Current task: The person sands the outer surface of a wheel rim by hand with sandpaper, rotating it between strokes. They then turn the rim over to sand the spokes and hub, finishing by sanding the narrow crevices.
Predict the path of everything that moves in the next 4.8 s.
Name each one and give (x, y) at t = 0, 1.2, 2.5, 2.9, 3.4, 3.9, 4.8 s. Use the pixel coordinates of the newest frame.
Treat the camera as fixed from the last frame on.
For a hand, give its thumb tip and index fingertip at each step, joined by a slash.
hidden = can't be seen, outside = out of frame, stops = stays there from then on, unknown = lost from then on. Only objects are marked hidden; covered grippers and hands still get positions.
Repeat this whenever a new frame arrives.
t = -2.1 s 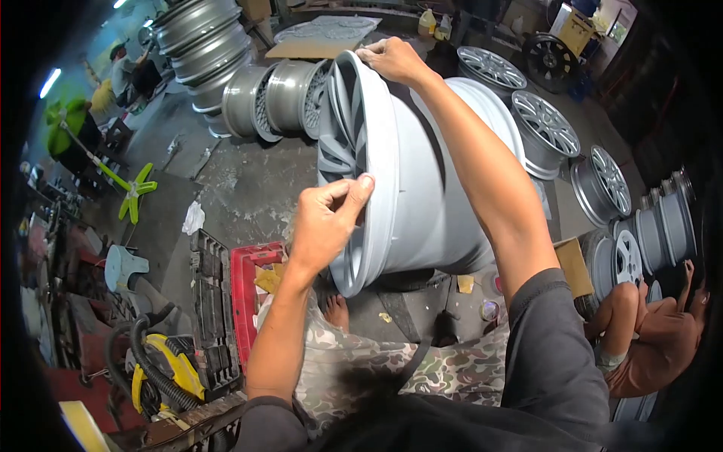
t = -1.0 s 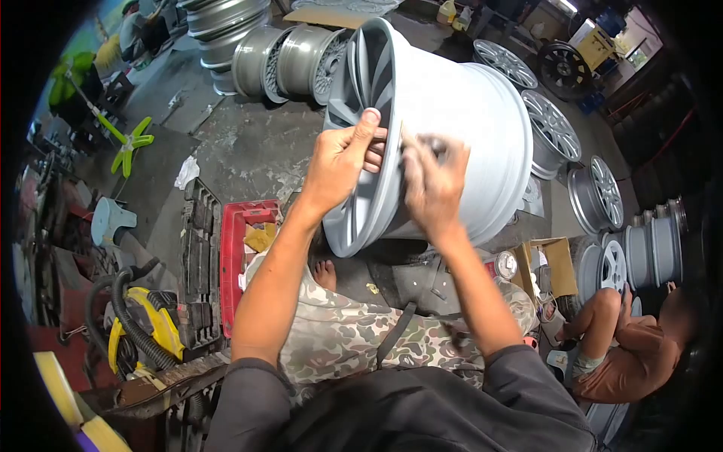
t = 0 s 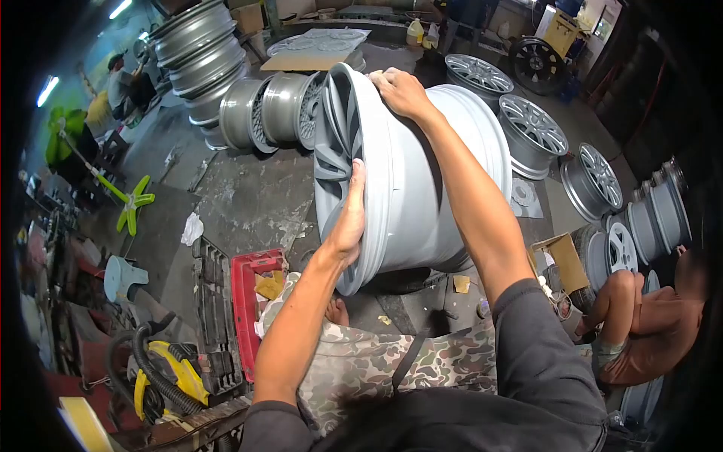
grey primed wheel rim: (411, 181) (410, 166) (409, 164) (407, 162) (408, 166) (400, 156) (414, 158)
small tan sandpaper piece: (375, 76) (413, 160) (442, 106) (408, 128) (400, 88) (434, 89) (455, 91)
left hand: (358, 160)/(394, 168) (353, 165)/(388, 179) (363, 177)/(389, 199) (356, 179)/(389, 207) (356, 170)/(387, 184) (361, 187)/(387, 203) (357, 164)/(386, 170)
right hand: (371, 76)/(371, 77) (418, 178)/(416, 165) (450, 111)/(448, 110) (413, 142)/(407, 124) (408, 94)/(403, 91) (436, 90)/(435, 88) (454, 97)/(460, 93)

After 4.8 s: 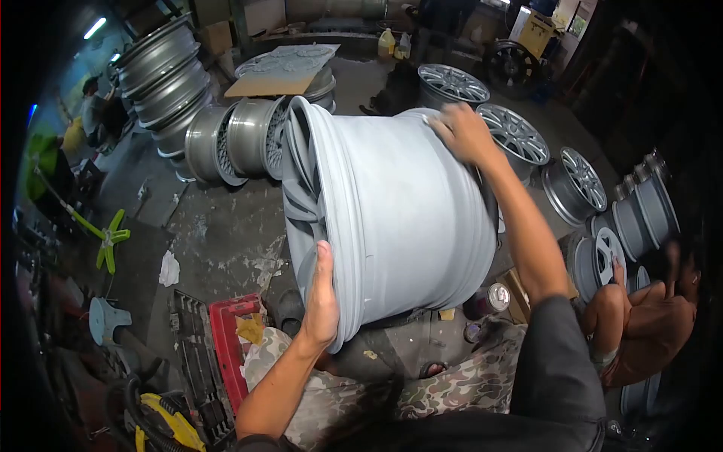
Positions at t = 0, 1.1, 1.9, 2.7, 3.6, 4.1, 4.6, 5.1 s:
small tan sandpaper piece: (433, 118) (477, 299) (462, 309) (500, 259) (360, 166) (362, 188) (463, 205) (406, 192)
left hand: (319, 240)/(356, 229) (301, 233)/(306, 256) (315, 273)/(312, 272) (325, 279)/(323, 277) (312, 224)/(314, 238) (307, 223)/(311, 237) (311, 220)/(312, 232) (314, 224)/(313, 231)
right hand: (431, 125)/(438, 118) (478, 309)/(473, 309) (456, 304)/(442, 318) (495, 259)/(490, 250) (365, 182)/(358, 161) (375, 211)/(361, 188) (478, 199)/(462, 197) (396, 197)/(407, 184)

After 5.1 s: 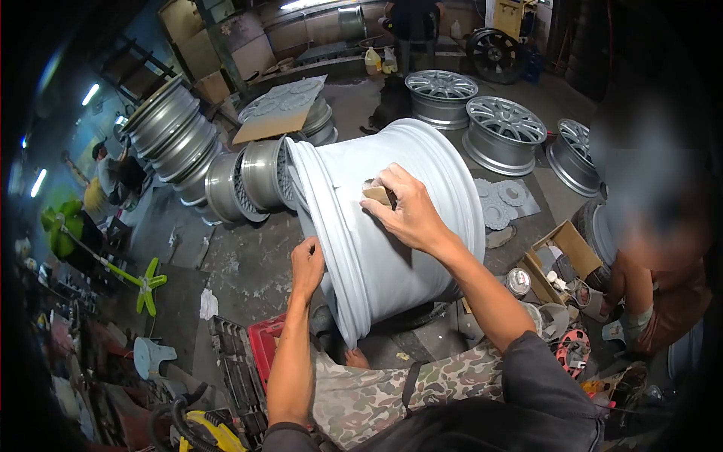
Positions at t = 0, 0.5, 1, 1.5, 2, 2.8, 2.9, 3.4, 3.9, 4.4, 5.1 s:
small tan sandpaper piece: (377, 195) (360, 175) (358, 178) (352, 185) (358, 168) (349, 186) (346, 183) (367, 183) (343, 192) (356, 221) (370, 159)
right hand: (370, 201)/(377, 189) (356, 183)/(359, 178) (353, 186)/(359, 180) (348, 190)/(353, 183) (352, 172)/(350, 178) (343, 187)/(350, 184) (337, 179)/(342, 178) (367, 187)/(368, 177) (352, 210)/(343, 192) (364, 243)/(353, 225) (363, 157)/(360, 154)

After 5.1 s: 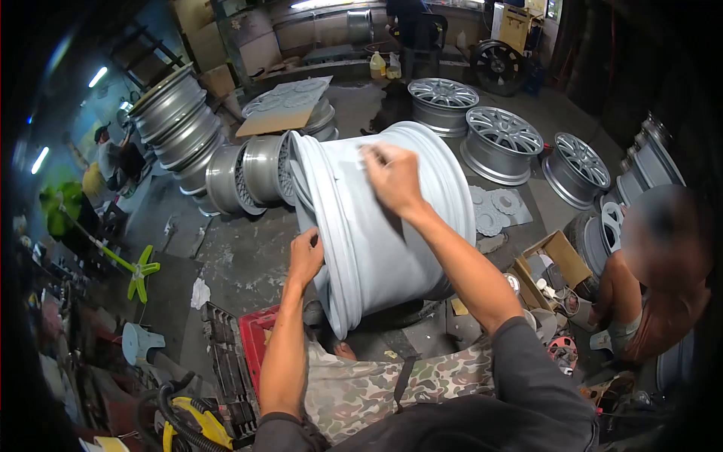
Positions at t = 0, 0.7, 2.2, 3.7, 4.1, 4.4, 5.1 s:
small tan sandpaper piece: (373, 155) (388, 188) (334, 198) (313, 138) (366, 159) (350, 188) (403, 166)
right hand: (367, 153)/(363, 150) (390, 203)/(379, 190) (340, 220)/(330, 201) (310, 139)/(316, 140) (371, 171)/(368, 163) (358, 209)/(350, 192) (405, 181)/(403, 169)

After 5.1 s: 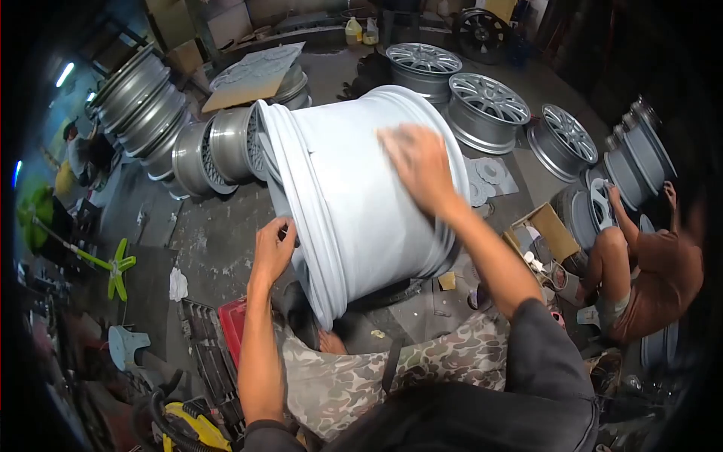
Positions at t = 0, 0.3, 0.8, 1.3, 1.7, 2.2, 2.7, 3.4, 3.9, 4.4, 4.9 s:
grey primed wheel rim: (363, 200) (364, 201) (357, 199) (359, 197) (364, 197) (362, 195) (362, 197) (384, 199) (398, 203) (400, 207) (409, 198)
small tan sandpaper piece: (386, 136) (329, 121) (340, 96) (420, 139) (401, 108) (460, 201) (393, 88) (467, 283) (437, 196) (396, 157) (355, 123)
left hand: (293, 224)/(293, 228) (296, 218)/(296, 217) (296, 221)/(296, 220) (299, 219)/(297, 221) (298, 219)/(297, 222) (299, 210)/(299, 217) (301, 212)/(297, 222) (286, 194)/(306, 174) (342, 191)/(314, 172) (309, 216)/(318, 193) (340, 207)/(348, 192)
right hand: (390, 153)/(387, 139) (331, 134)/(333, 130) (332, 100)/(337, 102) (425, 160)/(418, 142) (402, 119)/(402, 105) (466, 221)/(460, 202) (388, 89)/(393, 90) (468, 287)/(467, 278) (438, 210)/(430, 197) (308, 177)/(315, 172) (332, 171)/(344, 149)

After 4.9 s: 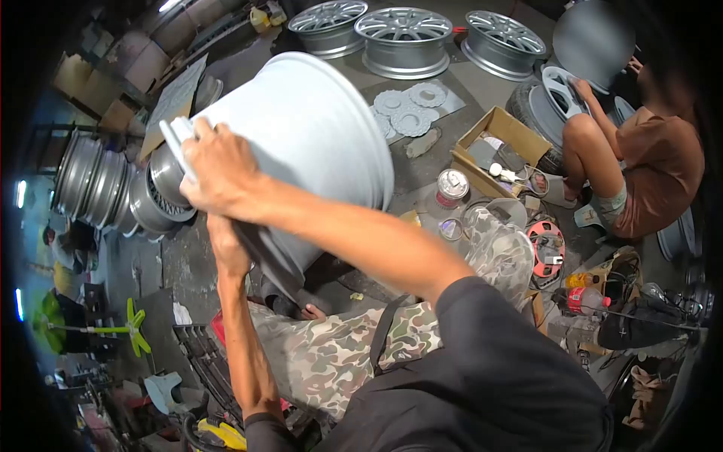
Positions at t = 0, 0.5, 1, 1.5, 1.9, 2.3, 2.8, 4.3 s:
grey primed wheel rim: (282, 164) (247, 168) (264, 161) (262, 155) (271, 148) (276, 141) (292, 169) (287, 174)
small tan sandpaper piece: (194, 130) (271, 67) (296, 52) (314, 44) hidden hidden hidden hidden
left hand: (217, 204)/(231, 184) (301, 154)/(283, 131) (267, 217)/(276, 226) (266, 209)/(287, 234) (270, 199)/(290, 225) (261, 181)/(274, 208) (255, 197)/(249, 232) (188, 231)/(204, 242)
right hand: (191, 180)/(197, 155) (248, 91)/(252, 76) (272, 68)/(281, 62) (298, 51)/(306, 57) (334, 36)/(330, 42) (373, 36)/(361, 44) (426, 131)/(406, 132) (407, 142)/(393, 143)

